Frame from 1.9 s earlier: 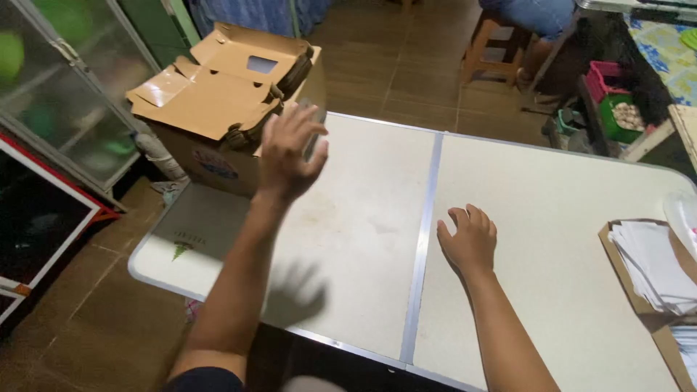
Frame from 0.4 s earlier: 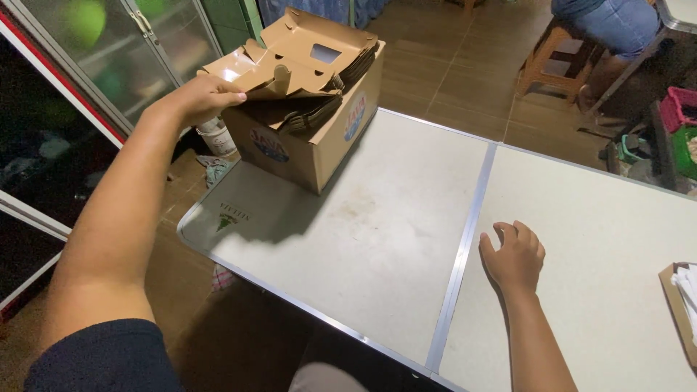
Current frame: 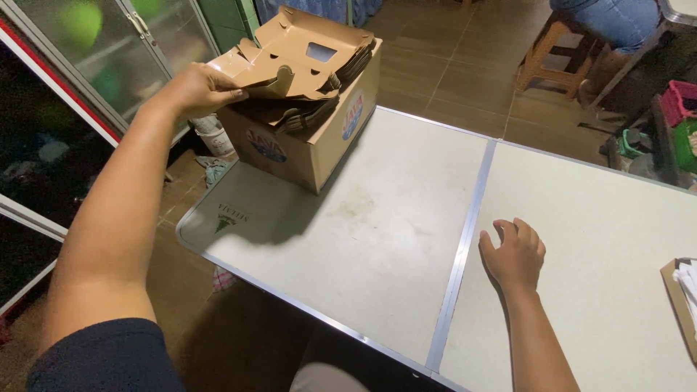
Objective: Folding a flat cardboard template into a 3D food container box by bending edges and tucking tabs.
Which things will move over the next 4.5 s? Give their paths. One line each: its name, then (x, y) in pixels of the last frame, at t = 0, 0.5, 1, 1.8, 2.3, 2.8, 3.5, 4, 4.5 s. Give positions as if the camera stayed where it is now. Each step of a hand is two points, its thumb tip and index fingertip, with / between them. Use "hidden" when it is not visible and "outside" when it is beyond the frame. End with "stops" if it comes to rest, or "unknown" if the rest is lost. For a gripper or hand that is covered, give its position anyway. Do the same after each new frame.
brown cardboard food box template with window: (289, 60) (291, 60) (295, 50) (447, 36) (501, 214) (480, 221) (466, 204) (451, 201) (451, 200)
left hand: (244, 96)/(244, 95) (244, 89)/(228, 109) (239, 66)/(239, 58) (377, 53)/(399, 29) (463, 255)/(500, 250) (482, 292)/(481, 281) (495, 272)/(500, 237) (496, 252)/(492, 223) (483, 242)/(492, 223)
right hand: (485, 235)/(496, 226) (487, 235)/(498, 226) (486, 236)/(496, 228) (486, 235)/(497, 227) (579, 229)/(570, 225) (538, 232)/(538, 233) (548, 232)/(542, 233) (522, 248)/(528, 243) (494, 260)/(503, 255)

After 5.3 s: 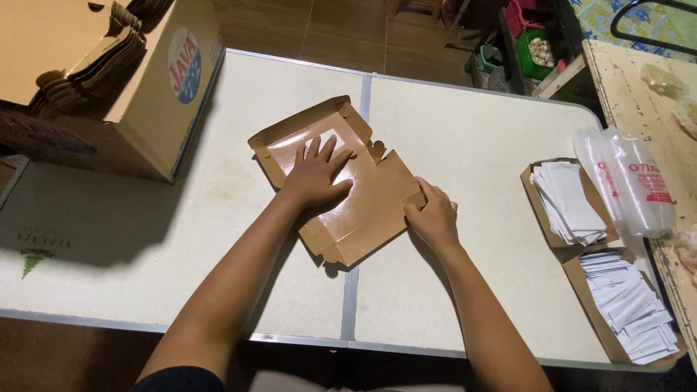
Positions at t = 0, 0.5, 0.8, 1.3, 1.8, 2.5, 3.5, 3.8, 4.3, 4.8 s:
brown cardboard food box template with window: (342, 183) (335, 184) (336, 188) (347, 199) (347, 205) (345, 205) (360, 228) stops
left hand: (355, 183)/(351, 153) (355, 183)/(352, 154) (360, 191)/(360, 160) (357, 184)/(360, 165) (361, 192)/(339, 147) (361, 192)/(343, 146) (367, 203)/(369, 168) (368, 203)/(370, 170) (368, 208)/(373, 175) (363, 204)/(373, 175)
right hand: (410, 210)/(416, 179) (390, 210)/(386, 189) (377, 216)/(383, 208) (416, 207)/(414, 183) (408, 212)/(388, 186) (387, 180)/(385, 159) (388, 189)/(386, 162) (402, 181)/(404, 144) (376, 180)/(381, 161) (421, 184)/(432, 157)

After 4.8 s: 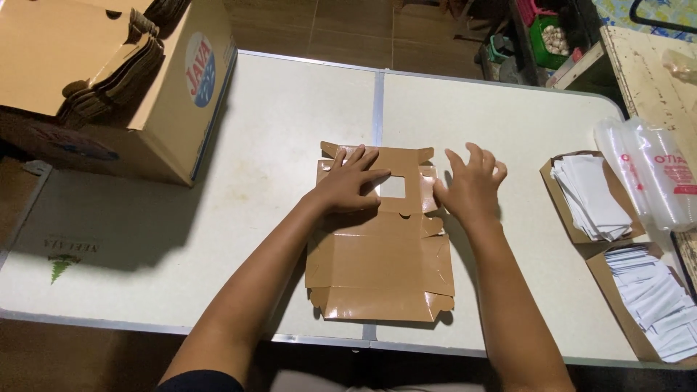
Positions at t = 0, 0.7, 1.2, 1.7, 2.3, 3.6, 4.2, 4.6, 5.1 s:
brown cardboard food box template with window: (379, 232) (375, 227) (380, 232) (378, 221) (386, 209) (394, 177) (404, 155) stops
left hand: (381, 203)/(390, 173) (341, 160)/(336, 120) (366, 167)/(370, 163) (338, 149)/(339, 138) (372, 190)/(372, 165) (368, 183)/(368, 138) (356, 161)/(344, 114) (378, 209)/(390, 166) (340, 200)/(357, 148)
right hand: (438, 181)/(450, 154) (407, 186)/(413, 167) (409, 189)/(401, 165) (365, 227)/(386, 176) (371, 216)/(386, 168) (375, 202)/(391, 176) (377, 195)/(398, 165) (380, 197)/(399, 163) (378, 198)/(374, 176)

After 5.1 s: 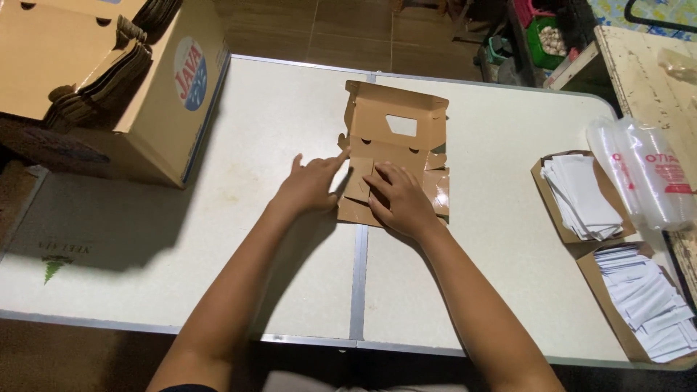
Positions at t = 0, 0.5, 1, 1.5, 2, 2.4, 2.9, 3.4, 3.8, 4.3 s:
brown cardboard food box template with window: (393, 155) (396, 157) (391, 158) (377, 151) (370, 151) (369, 148) (349, 160) (354, 159) (357, 159) (359, 153)
left hand: (329, 201)/(347, 149) (355, 219)/(358, 169) (352, 232)/(358, 211) (344, 201)/(334, 202) (344, 194)/(336, 160) (333, 209)/(333, 191) (314, 172)/(309, 155) (316, 178)/(280, 122) (335, 194)/(307, 130) (322, 177)/(277, 124)
right hand: (368, 199)/(364, 177) (365, 200)/(372, 173) (370, 198)/(370, 188) (402, 205)/(400, 197) (400, 193)/(406, 175) (407, 189)/(418, 185) (402, 185)/(423, 142) (402, 173)/(418, 138) (378, 189)/(419, 139) (400, 181)/(440, 140)

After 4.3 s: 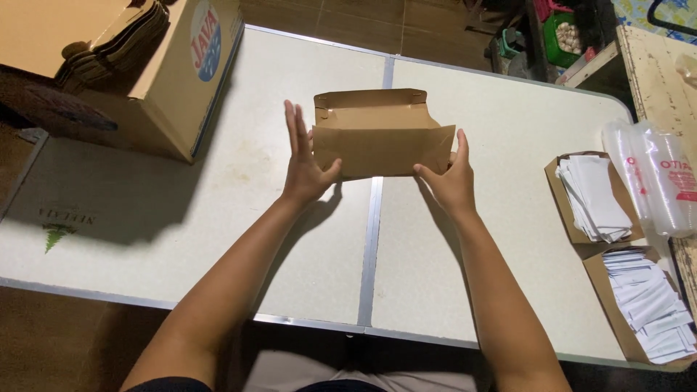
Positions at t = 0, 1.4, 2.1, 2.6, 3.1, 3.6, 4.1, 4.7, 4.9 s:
brown cardboard food box template with window: (378, 139) (387, 211) (382, 210) (380, 211) (386, 207) (388, 195) (385, 192) (375, 190) (377, 196)
left hand: (337, 161)/(298, 102) (364, 195)/(362, 166) (364, 163)/(373, 118) (360, 153)/(366, 147) (383, 213)/(390, 183) (384, 209)/(360, 207) (392, 214)/(397, 206) (349, 166)/(356, 152) (356, 178)/(358, 163)
right hand: (416, 170)/(461, 132) (414, 165)/(432, 135) (406, 166)/(417, 136) (406, 166)/(405, 161) (439, 156)/(441, 152) (454, 188)/(439, 165) (440, 174)/(416, 171) (400, 189)/(398, 167) (396, 187)/(395, 170)

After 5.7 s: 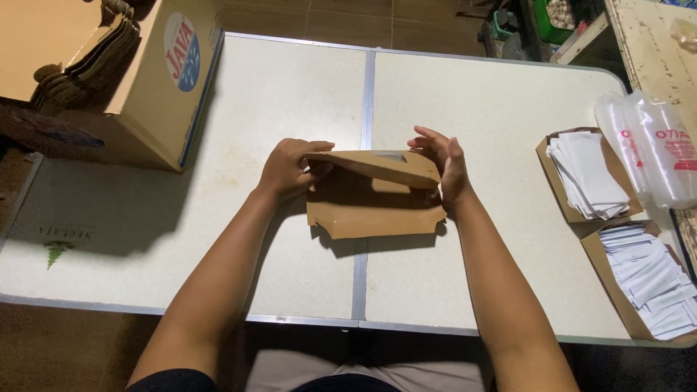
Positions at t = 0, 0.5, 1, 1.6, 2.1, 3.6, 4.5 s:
brown cardboard food box template with window: (374, 191) (368, 176) (370, 172) (352, 139) (339, 125) (326, 137) (322, 136)
left hand: (328, 171)/(335, 147) (315, 151)/(285, 102) (351, 180)/(366, 155) (360, 207)/(371, 186) (353, 184)/(364, 167) (387, 156)/(392, 146) (374, 144)/(382, 132)
right hand: (455, 139)/(415, 127) (408, 156)/(417, 122) (410, 154)/(420, 132) (417, 142)/(418, 148) (392, 167)/(393, 141) (400, 148)/(402, 147) (398, 150)/(391, 139)

